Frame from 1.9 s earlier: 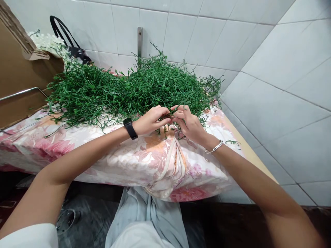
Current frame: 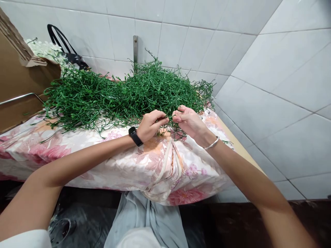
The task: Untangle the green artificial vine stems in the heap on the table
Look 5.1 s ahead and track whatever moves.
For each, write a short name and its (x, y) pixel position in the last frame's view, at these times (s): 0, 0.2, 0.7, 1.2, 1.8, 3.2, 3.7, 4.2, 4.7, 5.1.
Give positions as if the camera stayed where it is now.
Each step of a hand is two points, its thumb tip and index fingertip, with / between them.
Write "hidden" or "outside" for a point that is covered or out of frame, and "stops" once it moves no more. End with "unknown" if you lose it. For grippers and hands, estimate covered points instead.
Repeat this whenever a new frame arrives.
green artificial vine sprig: (168, 126) (167, 127) (172, 120) (169, 118) (169, 124) (159, 133) (158, 132) (160, 133) (161, 132) (173, 116)
left hand: (169, 120)/(165, 122) (170, 120)/(164, 124) (168, 119)/(167, 120) (166, 116)/(163, 117) (169, 123)/(163, 123) (171, 131)/(170, 135) (174, 129)/(165, 133) (174, 130)/(164, 136) (173, 125)/(164, 131) (168, 118)/(168, 115)
right hand: (177, 121)/(182, 111) (177, 117)/(184, 109) (179, 118)/(185, 109) (171, 115)/(173, 106) (170, 121)/(170, 109) (178, 127)/(180, 118) (174, 127)/(180, 119) (178, 127)/(182, 121) (181, 120)/(186, 114) (180, 110)/(188, 106)

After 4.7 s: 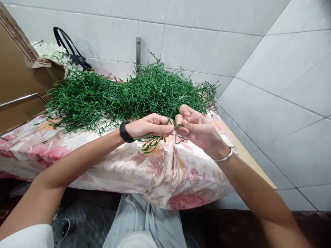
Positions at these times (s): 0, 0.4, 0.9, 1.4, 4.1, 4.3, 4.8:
green artificial vine sprig: (161, 136) (175, 119) (181, 116) (181, 114) (186, 20) (153, 84) (165, 130)
left hand: (173, 129)/(165, 135) (169, 121)/(170, 117) (161, 114)/(169, 90) (161, 116)/(162, 111) (133, 79)/(135, 81) (136, 75)/(146, 82) (167, 128)/(164, 128)
right hand: (182, 124)/(188, 118) (181, 113)/(190, 109) (186, 108)/(192, 105) (193, 104)/(199, 99) outside (161, 72)/(164, 62) (169, 128)/(169, 119)

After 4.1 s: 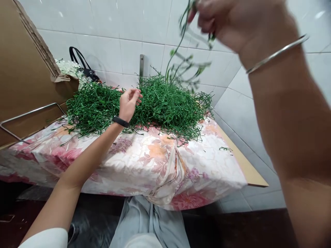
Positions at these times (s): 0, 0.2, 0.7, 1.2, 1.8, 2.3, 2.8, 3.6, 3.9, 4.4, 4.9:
green artificial vine sprig: (184, 55) (159, 97) (168, 135) (168, 133) (170, 135) (169, 135) (170, 135) (166, 137) (167, 136) (161, 134) (160, 134)
left hand: (141, 92)/(142, 93) (146, 91)/(153, 95) (170, 132)/(167, 132) (170, 129)/(170, 128) (172, 133)/(169, 131) (172, 131)/(168, 136) (174, 130)/(171, 134) (176, 132)/(171, 138) (175, 131)/(169, 138) (170, 128)/(166, 134) (162, 125)/(169, 126)
right hand: (189, 35)/(192, 16) (165, 89)/(168, 82) (172, 132)/(171, 125) (173, 131)/(173, 125) (174, 131)/(174, 124) (174, 131)/(173, 127) (177, 129)/(178, 123) (179, 130)/(181, 125) (179, 129)/(186, 124) (217, 107)/(225, 110) (184, 125)/(184, 117)

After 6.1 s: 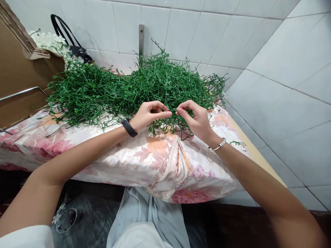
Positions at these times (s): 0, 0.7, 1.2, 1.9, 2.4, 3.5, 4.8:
left hand: (171, 114)/(167, 113) (172, 116)/(168, 115) (174, 119)/(170, 118) (174, 120)/(168, 123) (177, 123)/(170, 127) (165, 101)/(172, 107) (174, 112)/(171, 118)
right hand: (178, 109)/(179, 111) (177, 112)/(177, 111) (178, 113)/(177, 112) (174, 119)/(175, 116) (175, 117)/(182, 111) (185, 107)/(187, 101) (175, 115)/(174, 113)

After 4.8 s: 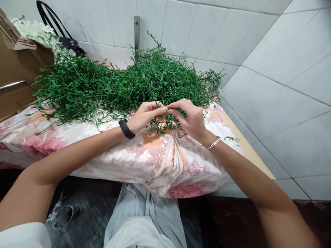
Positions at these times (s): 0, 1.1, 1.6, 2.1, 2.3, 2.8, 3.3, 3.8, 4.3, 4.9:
green artificial vine sprig: (159, 120) (148, 115) (153, 118) (160, 121) (163, 124) (162, 121) (163, 119) (165, 123) (160, 120) (155, 119)
green forked vine stem: hidden hidden hidden hidden hidden hidden hidden hidden (211, 83) (206, 77)
left hand: (170, 108)/(167, 113) (155, 100)/(154, 109) (160, 96)/(160, 106) (167, 107)/(171, 114) (171, 120)/(173, 114) (168, 116)/(167, 110) (161, 113)/(166, 107) (165, 115)/(167, 114) (166, 119)/(167, 107) (164, 107)/(162, 104)
right hand: (171, 111)/(169, 109) (203, 88)/(200, 90) (182, 104)/(179, 99) (167, 115)/(168, 108) (169, 114)/(171, 114) (183, 102)/(184, 103) (184, 100)/(184, 99) (168, 115)/(169, 107) (190, 94)/(183, 96) (187, 95)/(181, 86)

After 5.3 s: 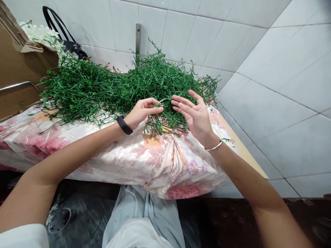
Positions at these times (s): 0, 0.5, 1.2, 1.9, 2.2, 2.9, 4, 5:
green artificial vine sprig: (156, 120) (160, 124) (159, 122) (157, 122) (155, 124) (155, 127) (157, 120) (157, 124)
left hand: (164, 110)/(161, 106) (167, 118)/(165, 112) (169, 117)/(164, 114) (168, 108)/(167, 113) (171, 119)/(166, 114) (169, 119)/(166, 122) (165, 109)/(169, 102) (169, 114)/(164, 113)
right hand: (182, 103)/(191, 91) (169, 115)/(171, 115) (172, 113)/(168, 110) (179, 108)/(173, 105) (174, 114)/(169, 110) (172, 116)/(171, 105) (181, 108)/(180, 106) (173, 113)/(178, 114)

